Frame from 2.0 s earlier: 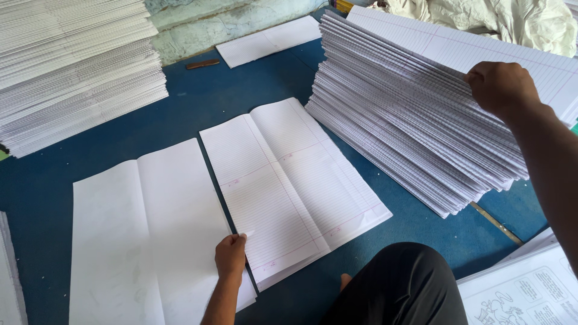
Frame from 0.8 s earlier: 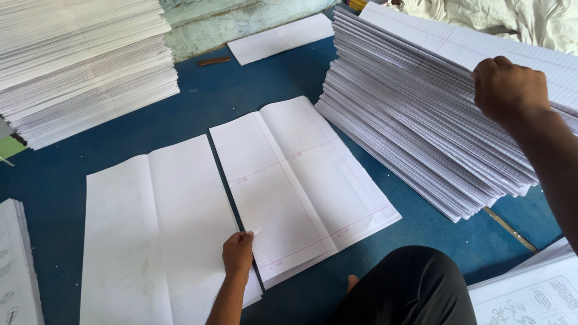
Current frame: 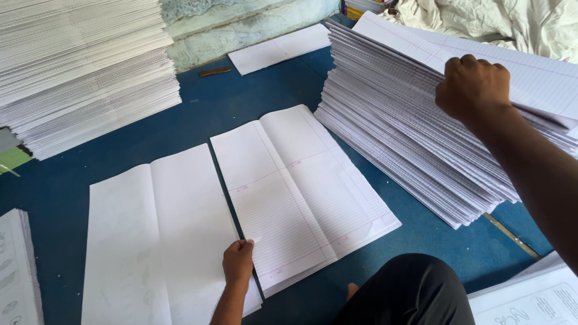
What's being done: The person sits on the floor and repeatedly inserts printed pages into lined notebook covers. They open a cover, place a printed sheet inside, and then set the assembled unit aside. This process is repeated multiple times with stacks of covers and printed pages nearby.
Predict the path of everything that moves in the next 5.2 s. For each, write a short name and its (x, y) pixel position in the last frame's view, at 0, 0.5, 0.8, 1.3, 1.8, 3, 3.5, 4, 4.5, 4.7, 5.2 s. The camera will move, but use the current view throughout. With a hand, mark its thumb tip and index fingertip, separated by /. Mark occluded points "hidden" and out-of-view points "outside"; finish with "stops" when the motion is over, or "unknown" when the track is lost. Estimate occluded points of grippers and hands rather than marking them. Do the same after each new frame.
folded bundle of lined pages: (461, 68) (454, 62) (428, 62) (336, 84) (334, 154) (300, 189) (298, 186) (298, 185) (296, 185) (303, 180) (336, 174)
open lined sheet with pink margins: (294, 191) (298, 191) (298, 193) (300, 192) (290, 194) (297, 285) (320, 276) (320, 275) (311, 227) (307, 209) (299, 166)
left hand: (251, 241)/(255, 246) (254, 242)/(257, 247) (254, 241)/(258, 247) (257, 240)/(260, 247) (257, 240)/(261, 247) (251, 243)/(255, 250) (253, 243)/(257, 251) (252, 243)/(257, 249) (257, 227)/(262, 230) (277, 203)/(283, 206) (328, 189)/(334, 191)
right hand: (451, 81)/(459, 81) (445, 83)/(448, 87) (416, 69)/(423, 68) (340, 85)/(340, 78) (341, 134)/(348, 121) (363, 186)/(365, 180) (361, 176)/(366, 166) (360, 175)/(365, 166) (358, 177)/(362, 170) (358, 178)/(362, 169) (353, 184)/(358, 175)

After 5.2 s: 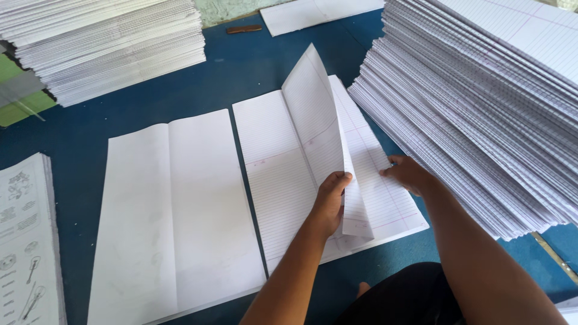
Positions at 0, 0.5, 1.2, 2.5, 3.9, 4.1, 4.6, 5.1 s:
open lined sheet with pink margins: (321, 144) (343, 153) (343, 157) (331, 158) (321, 159) (319, 158) (320, 162) (322, 162)
left hand: (349, 174)/(354, 177) (352, 173)/(356, 179) (322, 205)/(320, 204) (302, 202)/(309, 207) (298, 205)/(302, 204) (294, 203)/(299, 203) (289, 203)/(296, 208) (296, 205)/(303, 207)
right hand: (376, 171)/(383, 162) (375, 145)/(380, 156) (371, 173)/(373, 171) (359, 179)/(358, 177) (344, 169)/(351, 175) (342, 166)/(350, 174) (345, 178)/(348, 179) (338, 173)/(351, 182)

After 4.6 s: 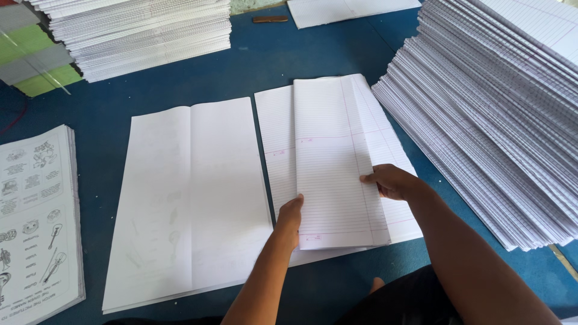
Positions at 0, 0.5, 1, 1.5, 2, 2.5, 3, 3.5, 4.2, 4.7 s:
open lined sheet with pink margins: (334, 158) (336, 158) (338, 157) (336, 155) (300, 165) (257, 181) stops
white sheet printed with pictures on one side: (191, 194) (191, 194) (191, 194) (191, 194) (191, 194) (189, 198) (185, 200) stops
left hand: (300, 196)/(306, 201) (307, 198)/(313, 201) (306, 197)/(311, 201) (282, 198)/(286, 199) (191, 207)/(194, 208) (163, 235)/(138, 235) (158, 242)/(131, 244) (147, 241)/(135, 243) (140, 237)/(132, 235) (144, 229)/(141, 237)
right hand: (358, 176)/(361, 178) (353, 171)/(364, 181) (355, 175)/(363, 178) (353, 170)/(359, 165) (318, 183)/(326, 177) (277, 197)/(282, 191) (270, 202)/(279, 196) stops

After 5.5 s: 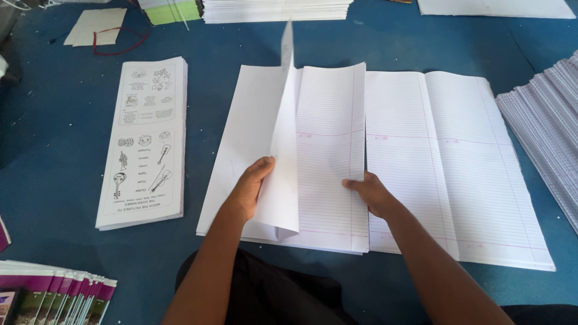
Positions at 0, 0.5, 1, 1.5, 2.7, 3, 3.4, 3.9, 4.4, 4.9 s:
open lined sheet with pink margins: (331, 158) (346, 159) hidden hidden hidden hidden hidden hidden hidden hidden
white sheet printed with pictures on one side: (284, 149) (312, 150) (325, 152) (326, 153) (332, 151) (329, 115) (343, 82) (350, 77) (352, 73) (350, 81)
left hand: (273, 156)/(284, 162) (300, 165)/(310, 179) (281, 180)/(285, 181) (292, 179)/(297, 182) (294, 169)/(301, 171) (298, 122)/(303, 119) (305, 96)/(309, 82) (306, 115)/(306, 102) (304, 117)/(306, 108) (309, 160)/(308, 153)
right hand: (343, 180)/(347, 179) (344, 181)/(350, 180) (347, 178)/(343, 177) (345, 166)/(338, 171) (356, 165)/(353, 156) (363, 160)/(358, 147) (367, 125)/(366, 113) (372, 124)/(372, 104) (372, 115)/(372, 98) (369, 129)/(369, 112)

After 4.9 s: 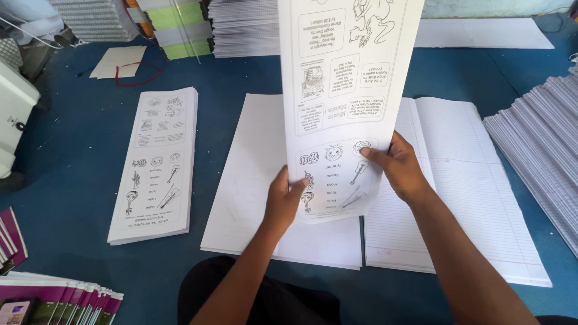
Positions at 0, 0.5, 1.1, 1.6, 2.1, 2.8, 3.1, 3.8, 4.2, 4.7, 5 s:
white sheet printed with pictures on one side: (343, 107) (339, 121) (322, 156) (321, 164) (320, 163) (281, 140) (222, 130) (161, 149) (166, 160) stops
left hand: (308, 178)/(307, 172) (303, 162)/(307, 157) (299, 181)/(301, 177) (297, 211)/(298, 211) (296, 210)/(295, 208) (260, 187)/(258, 180) (204, 183)/(202, 175) (143, 204)/(144, 198) (149, 212)/(148, 205) (148, 211)/(141, 205) (149, 213)/(144, 210)
right hand: (363, 149)/(363, 134) (364, 135)/(368, 125) (343, 183)/(347, 177) (341, 184)/(344, 181) (342, 204)/(350, 202) (307, 176)/(312, 162) (256, 185)/(266, 161) (193, 206)/(199, 180) (198, 212)/(204, 191) (197, 214)/(205, 196) (198, 214)/(208, 191)

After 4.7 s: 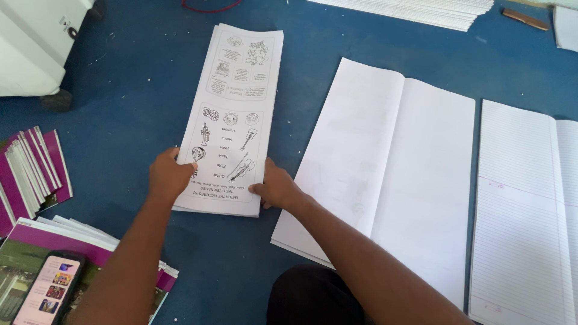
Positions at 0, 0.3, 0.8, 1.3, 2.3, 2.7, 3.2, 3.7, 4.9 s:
open lined sheet with pink margins: (535, 217) (535, 217) (535, 217) (535, 217) (528, 224) (528, 226) (525, 226) (528, 226) (503, 221)
left hand: (195, 166)/(188, 157) (195, 168)/(190, 163) (193, 169)/(177, 159) (272, 140)/(266, 151) (415, 225)/(408, 215) (415, 233)/(408, 225) (412, 235)/(409, 231) (421, 238)/(418, 235) (420, 231)/(408, 236)
right hand: (252, 187)/(262, 167) (252, 187)/(265, 162) (250, 186)/(268, 159) (317, 168)/(320, 147) (426, 244)/(453, 236) (436, 242)/(447, 240) (459, 244)/(458, 245) (463, 240)/(467, 244) outside

